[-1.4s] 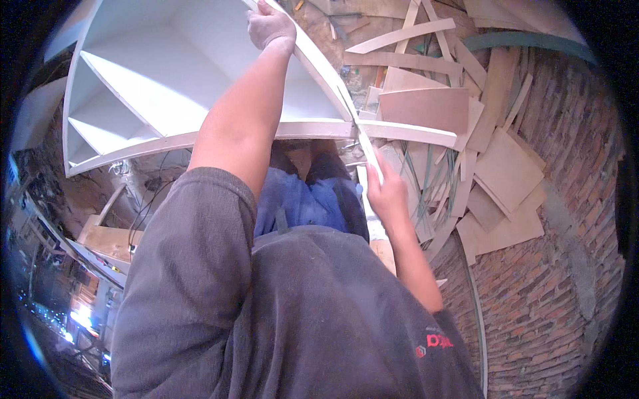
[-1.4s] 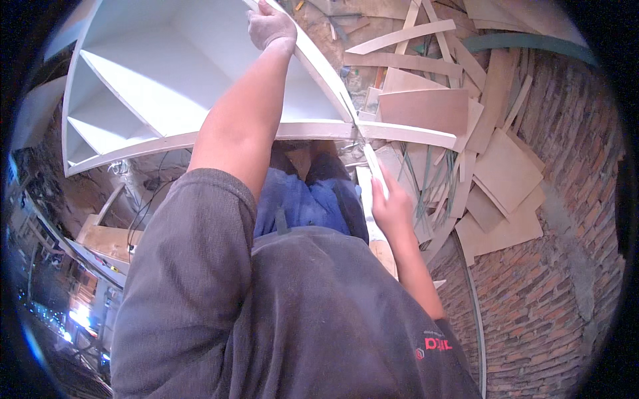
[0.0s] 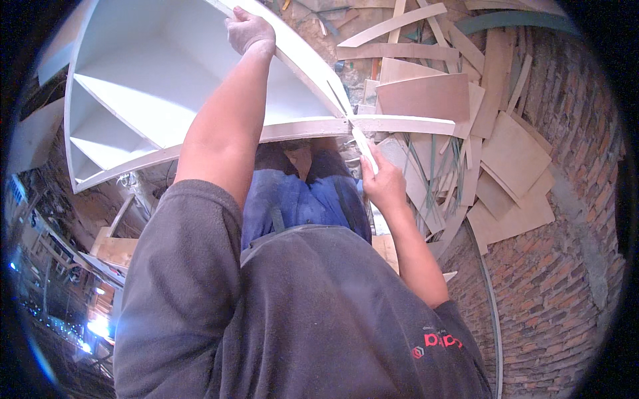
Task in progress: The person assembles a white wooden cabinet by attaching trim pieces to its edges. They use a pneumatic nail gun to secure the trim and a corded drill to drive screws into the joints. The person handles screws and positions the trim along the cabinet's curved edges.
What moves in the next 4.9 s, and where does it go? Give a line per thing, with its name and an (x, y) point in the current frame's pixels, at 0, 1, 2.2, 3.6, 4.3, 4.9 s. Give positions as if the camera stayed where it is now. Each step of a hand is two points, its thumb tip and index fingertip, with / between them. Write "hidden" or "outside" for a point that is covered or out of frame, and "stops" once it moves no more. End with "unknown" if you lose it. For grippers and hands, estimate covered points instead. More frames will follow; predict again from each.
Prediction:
small hand saw with white handle: (356, 133) (356, 138) (433, 166) (151, 61) (70, 177) (153, 286)
left hand: (238, 10)/(242, 20) (236, 8)/(242, 22) (221, 74)/(206, 72) (156, 265)/(157, 266) (145, 252)/(147, 252) (136, 245)/(139, 242)
right hand: (365, 164)/(370, 142) (368, 174)/(373, 152) (431, 196)/(428, 183) (196, 70)/(190, 63) (79, 176)/(80, 179) (127, 262)/(129, 265)

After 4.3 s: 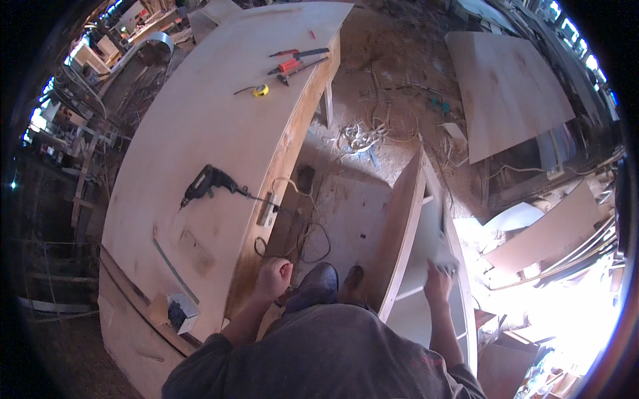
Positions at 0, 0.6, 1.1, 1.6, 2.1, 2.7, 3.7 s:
small hand saw with white handle: (442, 244) (224, 131) (224, 131) hidden hidden hidden hidden
left hand: (291, 266)/(288, 265) (299, 207)/(296, 208) (329, 134)/(324, 139) (340, 112)/(335, 115) (427, 69)/(425, 69) (510, 116)/(511, 117) (610, 183)/(604, 176)
right hand: (429, 275)/(426, 263) (291, 164)/(283, 156) (424, 180)/(427, 180) (425, 187)/(428, 192) (425, 185)/(426, 191) (447, 164)/(446, 171) (442, 233)/(436, 237)

